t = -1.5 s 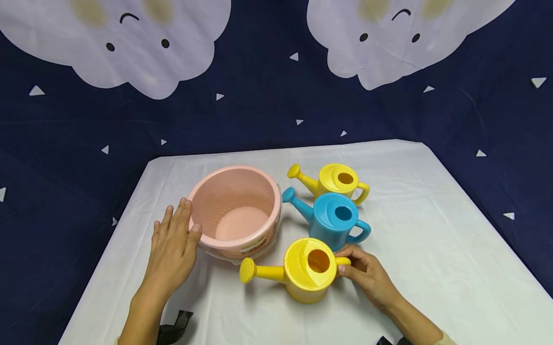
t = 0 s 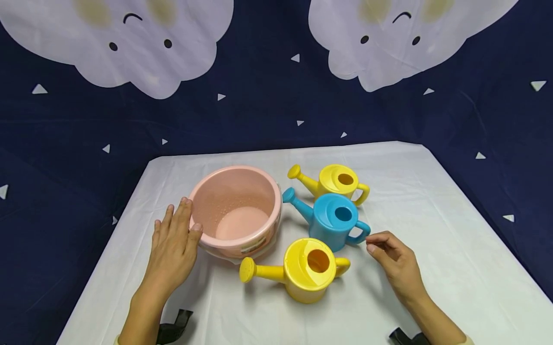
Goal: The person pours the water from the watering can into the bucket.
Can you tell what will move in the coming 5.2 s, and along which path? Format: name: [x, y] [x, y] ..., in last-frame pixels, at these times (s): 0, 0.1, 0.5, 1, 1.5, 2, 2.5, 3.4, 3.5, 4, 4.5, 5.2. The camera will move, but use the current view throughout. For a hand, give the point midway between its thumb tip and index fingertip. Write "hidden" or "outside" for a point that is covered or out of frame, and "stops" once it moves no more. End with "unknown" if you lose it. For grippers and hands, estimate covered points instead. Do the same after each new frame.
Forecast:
blue watering can: [333, 220] [333, 220] [333, 220] [333, 220] [333, 221] [333, 221] [333, 221] [334, 223] [334, 223] [339, 224] [343, 225] [352, 215]
right hand: [368, 244] [369, 243] [371, 236] [371, 230] [362, 227] [357, 226] [358, 225] [359, 226] [359, 226] [363, 225] [369, 224] [382, 212]

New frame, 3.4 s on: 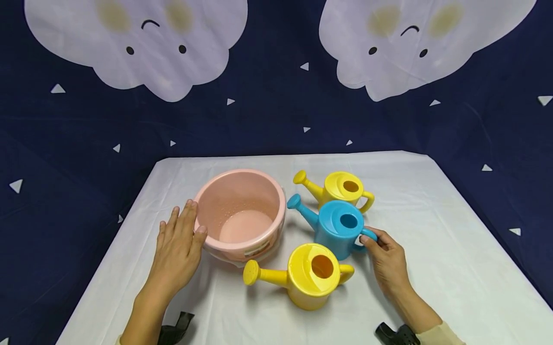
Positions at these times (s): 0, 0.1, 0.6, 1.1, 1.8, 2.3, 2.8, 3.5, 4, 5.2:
blue watering can: [339, 229] [339, 229] [343, 230] [347, 231] [357, 221] [359, 214] [359, 201] [343, 194] [332, 190] [318, 176]
right hand: [363, 233] [364, 233] [367, 233] [374, 232] [387, 220] [390, 211] [391, 196] [374, 184] [361, 176] [339, 154]

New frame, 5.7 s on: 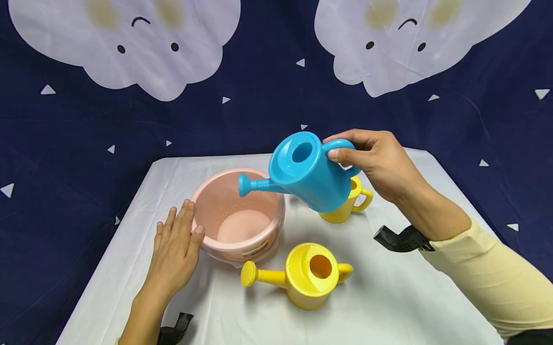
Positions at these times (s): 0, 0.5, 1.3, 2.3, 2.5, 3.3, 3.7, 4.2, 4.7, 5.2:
blue watering can: [311, 172] [306, 172] [303, 171] [301, 169] stops
right hand: [327, 148] [320, 147] [311, 146] [304, 145] [304, 144] [299, 145] stops

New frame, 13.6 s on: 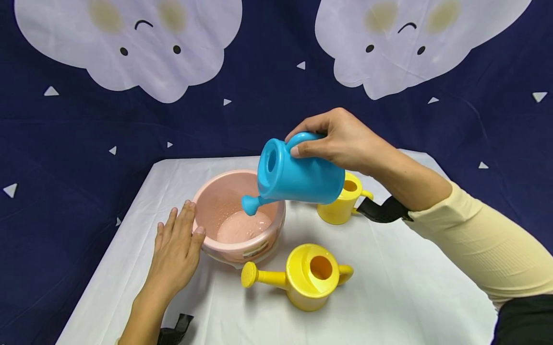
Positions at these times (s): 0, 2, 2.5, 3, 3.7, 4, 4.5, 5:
blue watering can: [301, 172] [303, 173] [303, 173] [303, 172] [303, 170] [304, 170] [308, 169] [316, 170]
right hand: [290, 148] [292, 149] [292, 149] [294, 148] [297, 146] [301, 145] [310, 144] [324, 144]

